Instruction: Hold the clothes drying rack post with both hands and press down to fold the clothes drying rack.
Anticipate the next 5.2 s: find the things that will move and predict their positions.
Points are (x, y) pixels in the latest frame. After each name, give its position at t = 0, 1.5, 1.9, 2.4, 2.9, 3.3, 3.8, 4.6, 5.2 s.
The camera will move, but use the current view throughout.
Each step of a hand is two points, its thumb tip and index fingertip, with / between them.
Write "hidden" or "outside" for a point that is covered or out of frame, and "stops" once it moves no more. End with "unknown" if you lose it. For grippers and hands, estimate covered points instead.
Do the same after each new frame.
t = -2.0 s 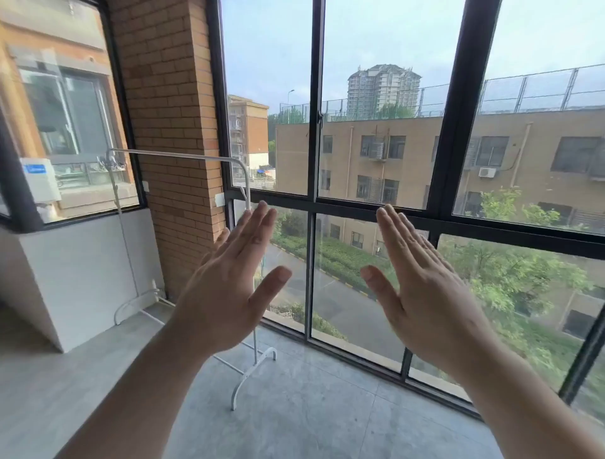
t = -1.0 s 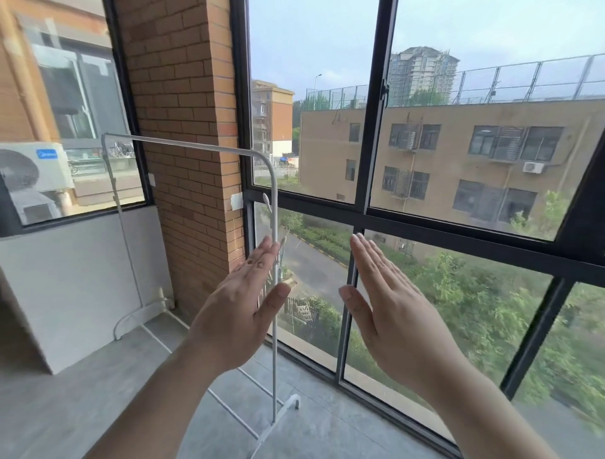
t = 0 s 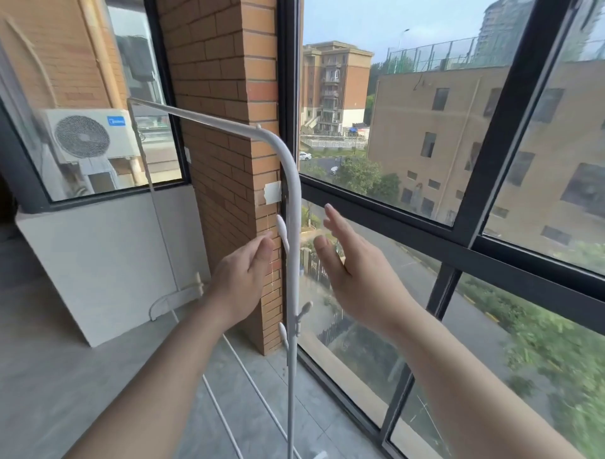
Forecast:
white metal clothes drying rack: (232, 270) (257, 273) (255, 275) (258, 281) (272, 295) (293, 306) (323, 333) outside outside
left hand: (269, 239)/(273, 231) (282, 331)/(289, 358) (285, 337)/(298, 333) (289, 343)/(302, 333) (300, 355)/(312, 344) (312, 364)/(327, 351) (329, 388)/(348, 377) outside outside
right hand: (317, 239)/(326, 201) (303, 203)/(270, 239) (297, 203)/(273, 242) (302, 209)/(273, 249) (326, 215)/(289, 257) (371, 222)/(313, 270) (433, 233)/(363, 296) outside unknown

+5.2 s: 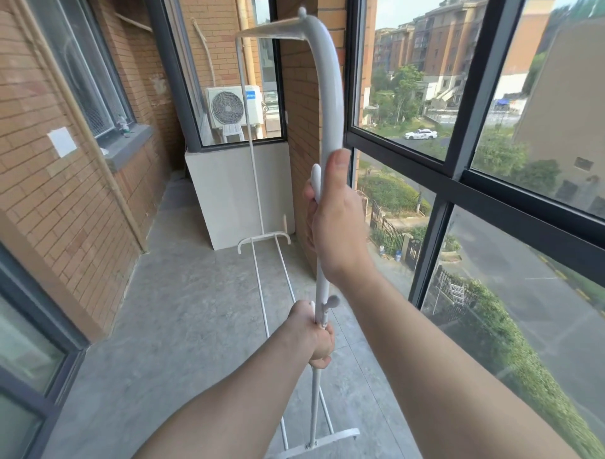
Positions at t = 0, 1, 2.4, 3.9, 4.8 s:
white metal clothes drying rack: (293, 241) (299, 361) hidden hidden hidden
left hand: (313, 314)/(327, 311) (331, 445)/outside unknown
right hand: (337, 147)/(304, 201) (469, 394)/(334, 403) unknown

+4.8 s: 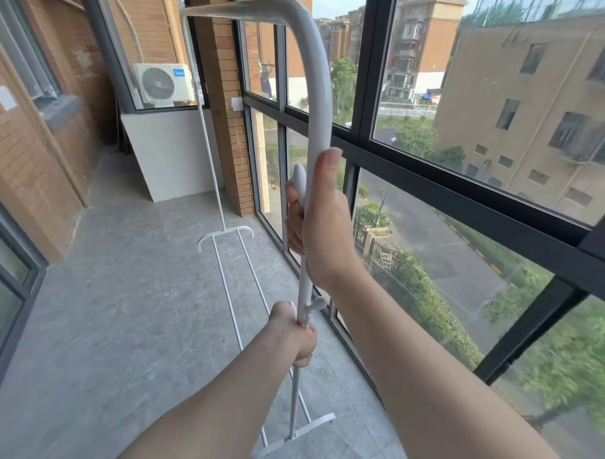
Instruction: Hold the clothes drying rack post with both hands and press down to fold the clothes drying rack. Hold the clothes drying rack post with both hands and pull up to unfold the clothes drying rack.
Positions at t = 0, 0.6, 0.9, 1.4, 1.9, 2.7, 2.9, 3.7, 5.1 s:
white metal clothes drying rack: (266, 235) (336, 282) (368, 310) (382, 350) (428, 368) (421, 340) (475, 366) (220, 136) (220, 136)
left hand: (293, 316)/(307, 316) (351, 363)/(366, 365) (376, 395)/(388, 392) (404, 428)/(429, 435) outside outside (445, 414)/(447, 424) (161, 199)/(168, 194) (178, 117)/(181, 117)
right hand: (326, 144)/(293, 212) (492, 202)/(401, 266) (594, 244)/(469, 306) outside/(527, 376) outside outside/(559, 345) outside (188, 167)/(199, 175) (186, 95)/(185, 99)

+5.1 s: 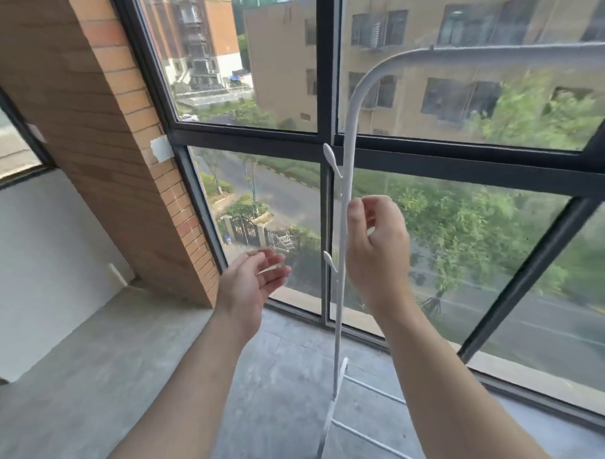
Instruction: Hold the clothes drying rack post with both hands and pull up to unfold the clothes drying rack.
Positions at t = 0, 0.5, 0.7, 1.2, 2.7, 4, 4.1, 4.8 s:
white metal clothes drying rack: (463, 274) (463, 274) (463, 274) (463, 274) (372, 206) (378, 196) (380, 196) (411, 205)
left hand: (260, 258)/(273, 253) (271, 205)/(281, 207) (288, 200)/(297, 203) (309, 206)/(313, 208) (340, 268)/(341, 275) (347, 268)/(348, 261) (350, 270)/(350, 263) (375, 278)/(378, 271)
right hand: (356, 201)/(350, 212) (356, 167)/(357, 174) (350, 166)/(353, 173) (324, 175)/(328, 182) (355, 150)/(349, 164) (358, 136)/(346, 156) (361, 136)/(349, 156) (398, 142)/(378, 163)

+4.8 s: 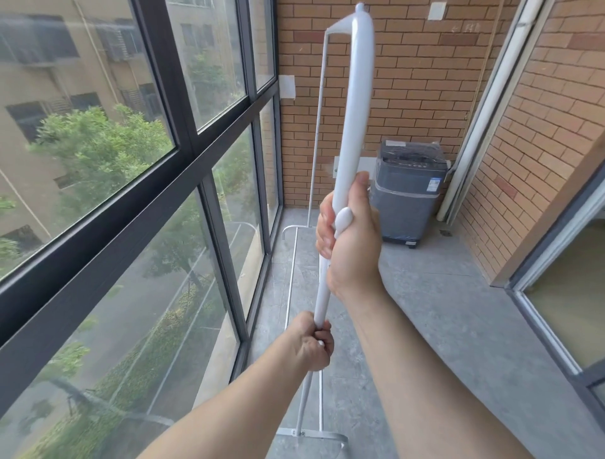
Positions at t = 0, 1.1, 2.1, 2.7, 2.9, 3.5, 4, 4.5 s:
white metal clothes drying rack: (321, 237) (274, 164) (283, 144) (293, 132) (292, 128) (276, 121) (273, 118) (270, 117)
left hand: (326, 331)/(328, 321) (295, 252)/(296, 244) (300, 226)/(300, 219) (306, 210)/(306, 203) (305, 206)/(305, 199) (291, 195)/(292, 189) (288, 189)/(289, 183) (283, 188)/(284, 182)
right hand: (359, 173)/(334, 222) (290, 111)/(279, 156) (299, 99)/(288, 128) (308, 91)/(295, 126) (308, 88)/(298, 121) (289, 84)/(284, 116) (284, 85)/(278, 110) (276, 85)/(271, 118)

